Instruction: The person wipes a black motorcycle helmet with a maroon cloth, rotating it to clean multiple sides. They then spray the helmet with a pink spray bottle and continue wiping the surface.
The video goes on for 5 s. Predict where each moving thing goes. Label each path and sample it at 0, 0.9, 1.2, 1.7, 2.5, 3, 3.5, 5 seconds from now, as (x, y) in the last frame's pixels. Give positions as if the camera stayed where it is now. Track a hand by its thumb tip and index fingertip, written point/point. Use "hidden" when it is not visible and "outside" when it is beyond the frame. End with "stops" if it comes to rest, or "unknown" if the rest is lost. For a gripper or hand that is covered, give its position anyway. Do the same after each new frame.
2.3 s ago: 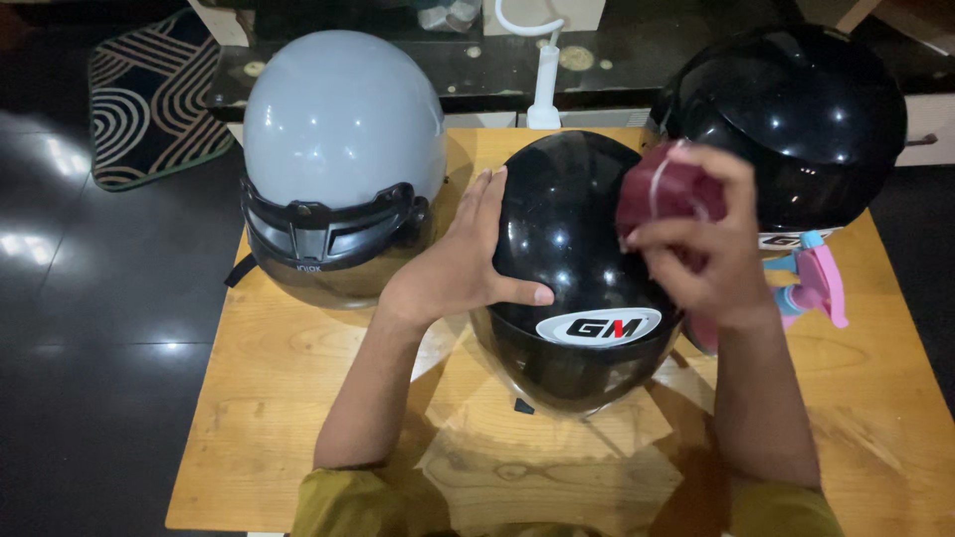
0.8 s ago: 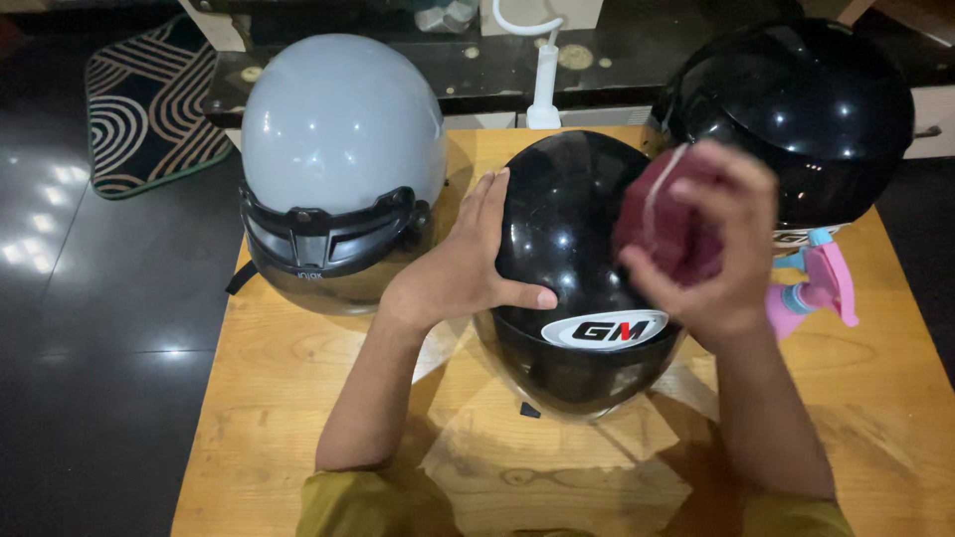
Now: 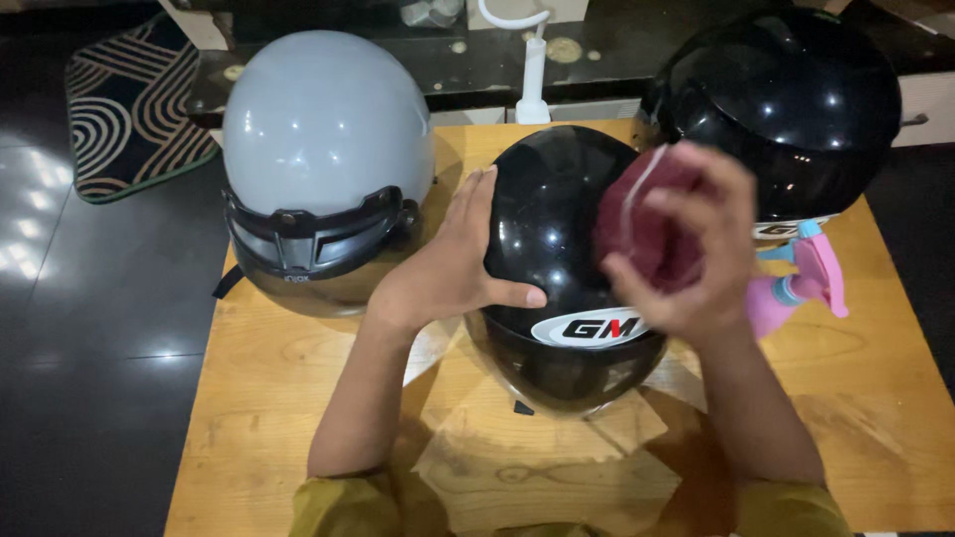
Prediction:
maroon cloth: (649, 221) (663, 187) (595, 275) (592, 280) (597, 294) (625, 239) (640, 217) (497, 137)
left hand: (541, 308)/(486, 169) (534, 318)/(486, 168) (535, 323)/(485, 167) (537, 322)/(486, 169) (537, 318)/(486, 169) (533, 319)/(482, 169) (529, 320)/(483, 170) (501, 321)/(454, 182)
right hand: (611, 258)/(653, 198) (627, 235)/(659, 176) (572, 320)/(583, 275) (573, 311)/(578, 281) (584, 335)/(590, 292) (610, 277)/(631, 235) (615, 264)/(641, 211) (492, 179)/(475, 123)

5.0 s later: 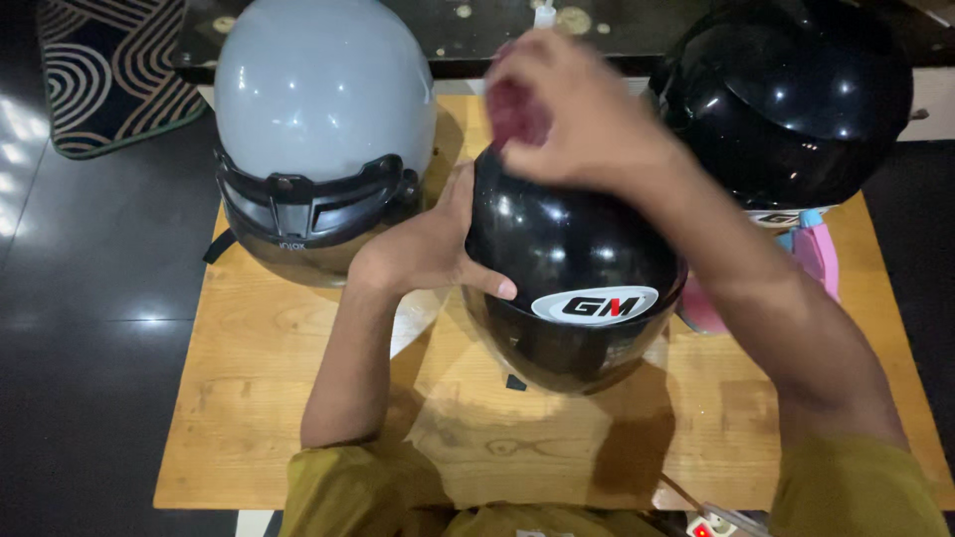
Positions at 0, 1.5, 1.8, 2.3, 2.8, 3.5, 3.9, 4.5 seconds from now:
black GM evolution helmet: (575, 248) (575, 236) (571, 251) (572, 251) (585, 242) (597, 228) (599, 250) (589, 243)
maroon cloth: (516, 107) (555, 120) (594, 272) (530, 204) (457, 292) (438, 254) (431, 202) (457, 175)
left hand: (510, 301)/(466, 155) (569, 137)/(554, 68) (588, 323)/(616, 262) (533, 242)/(526, 163) (473, 318)/(417, 268) (480, 299)/(415, 220) (466, 222)/(428, 171) (486, 200)/(455, 138)
right hand: (508, 152)/(493, 92) (645, 261)/(650, 154) (645, 240)/(655, 172) (590, 303)/(652, 216) (663, 310)/(721, 205) (688, 330)/(724, 218) (760, 278)/(759, 186) (638, 279)/(700, 161)

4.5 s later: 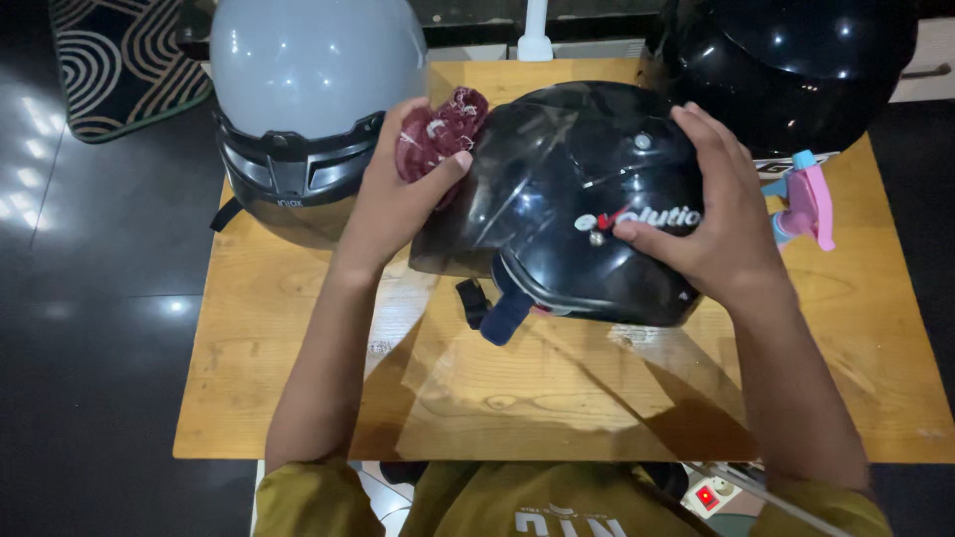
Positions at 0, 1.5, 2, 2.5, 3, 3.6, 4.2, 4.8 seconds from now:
maroon cloth: (439, 137) (477, 118) (508, 163) (531, 192) (480, 152) (535, 206) (491, 136) (531, 184)
left hand: (467, 161)/(437, 101) (555, 149)/(528, 33) (533, 219)/(524, 99) (530, 211)/(532, 112) (520, 176)/(512, 72) (538, 237)/(546, 128) (521, 186)/(493, 67) (543, 226)/(543, 116)
right hand: (621, 238)/(679, 115) (584, 202)/(588, 111) (606, 165)/(594, 109) (630, 161)/(633, 106) (640, 157)/(629, 105) (642, 153)/(631, 108) (620, 208)/(627, 115) (606, 212)/(631, 134)

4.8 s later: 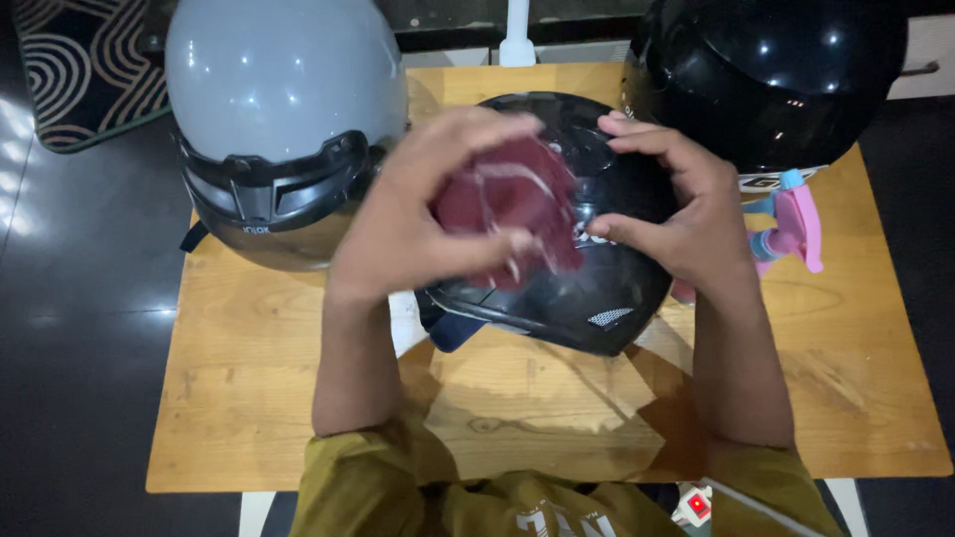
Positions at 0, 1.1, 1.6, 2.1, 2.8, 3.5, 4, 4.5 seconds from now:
black GM evolution helmet: (540, 222) (548, 228) (543, 229) (546, 228) (552, 234) stops
maroon cloth: (507, 206) (489, 197) (481, 176) (466, 160) (506, 211) (559, 220) (554, 235) (522, 195)
left hand: (521, 249)/(517, 136) (479, 244)/(472, 133) (498, 212)/(479, 104) (484, 171)/(449, 95) (509, 222)/(505, 144) (551, 274)/(553, 170) (527, 306)/(548, 197) (521, 255)/(509, 139)
right hand: (587, 230)/(611, 150) (613, 185)/(600, 136) (614, 185)/(599, 140) (600, 228)/(604, 138) (599, 232)/(581, 164) (610, 286)/(602, 162) (623, 315)/(609, 132) (618, 298)/(613, 136)

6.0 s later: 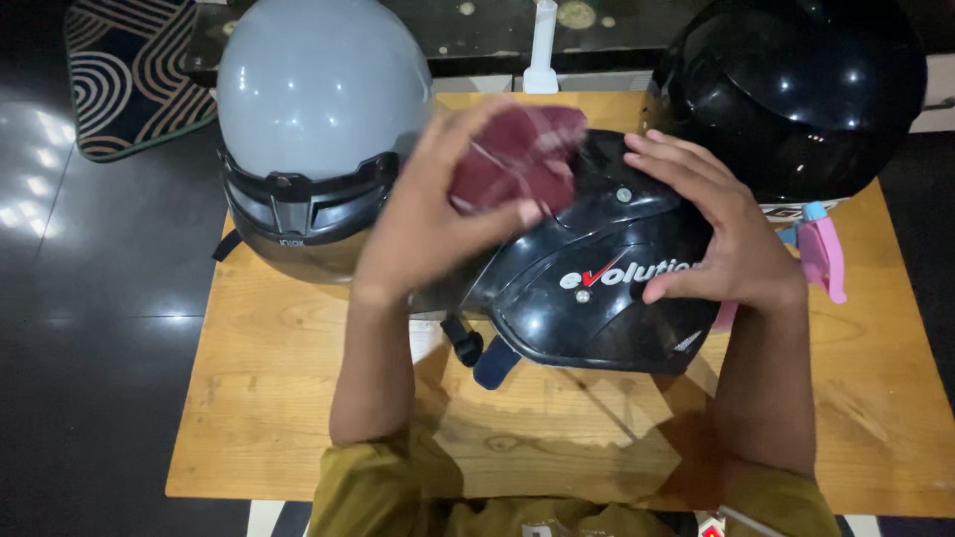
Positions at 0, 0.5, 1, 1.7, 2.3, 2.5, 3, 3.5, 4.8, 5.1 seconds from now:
black GM evolution helmet: (576, 249) (581, 248) (574, 250) (554, 246) (560, 247) (559, 240) (560, 245) (550, 247) (554, 247) (548, 240)
maroon cloth: (516, 158) (560, 225) (557, 250) (496, 165) (563, 277) (496, 170) (531, 200) (547, 245) (596, 251) (539, 183)
left hand: (538, 232)/(519, 112) (553, 292)/(558, 176) (534, 307)/(543, 209) (515, 225)/(503, 137) (538, 317)/(557, 248) (479, 215)/(508, 143) (507, 266)/(530, 219) (547, 320)/(551, 266) (557, 304)/(604, 236) (549, 249)/(583, 151)
right hand: (641, 312)/(630, 160) (640, 303)/(632, 158) (642, 324)/(624, 156) (609, 335)/(632, 168) (725, 262)/(627, 164) (739, 274)/(629, 159) (731, 260)/(627, 159) (714, 263)/(623, 162) (651, 289)/(626, 150) (598, 298)/(617, 152)

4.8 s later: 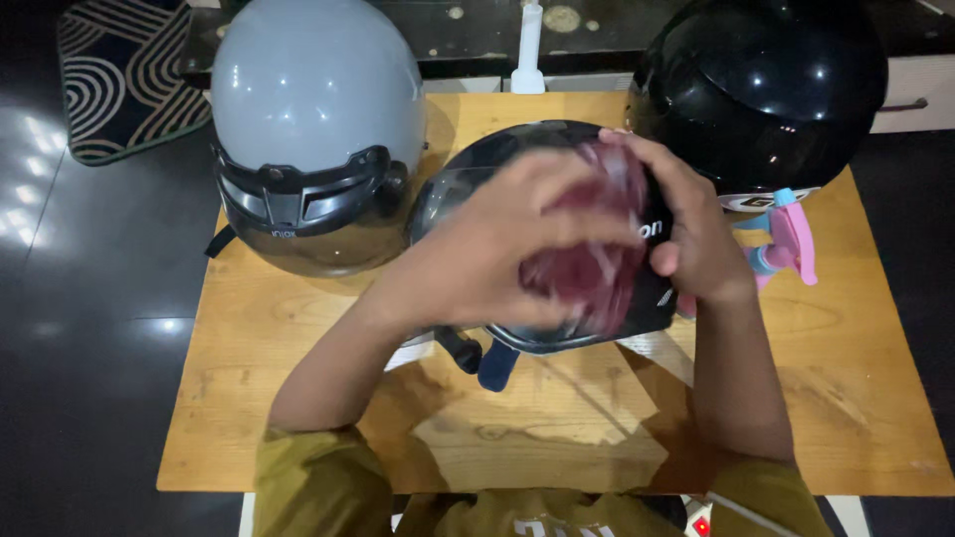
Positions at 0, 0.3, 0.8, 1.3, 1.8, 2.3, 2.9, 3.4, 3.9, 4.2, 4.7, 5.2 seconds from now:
black GM evolution helmet: (546, 234) (541, 228) (550, 224) (551, 217) (546, 208) stops
maroon cloth: (588, 239) (531, 167) (504, 242) (500, 216) (487, 146) (550, 196) (477, 149) (481, 162) (523, 203) (479, 160) (491, 169) (540, 212)
left hand: (549, 292)/(596, 223) (541, 234)/(575, 135) (514, 299)/(507, 217) (498, 267)/(496, 183) (535, 190)/(533, 102) (545, 241)/(554, 149) (519, 193)/(493, 84) (510, 210)/(480, 107) (522, 262)/(527, 167) (507, 200)/(483, 103) (505, 218)/(484, 117) (545, 268)/(548, 178)
right hand: (642, 275)/(620, 139) (590, 287)/(610, 140) (572, 268)/(620, 138) (551, 282)/(619, 141) (541, 283)/(620, 133) (540, 318)/(613, 134) (544, 323)/(612, 136) (545, 322)/(611, 137) (548, 313)/(611, 134) (550, 320)/(612, 138) (555, 321)/(613, 136) (556, 315)/(613, 137)

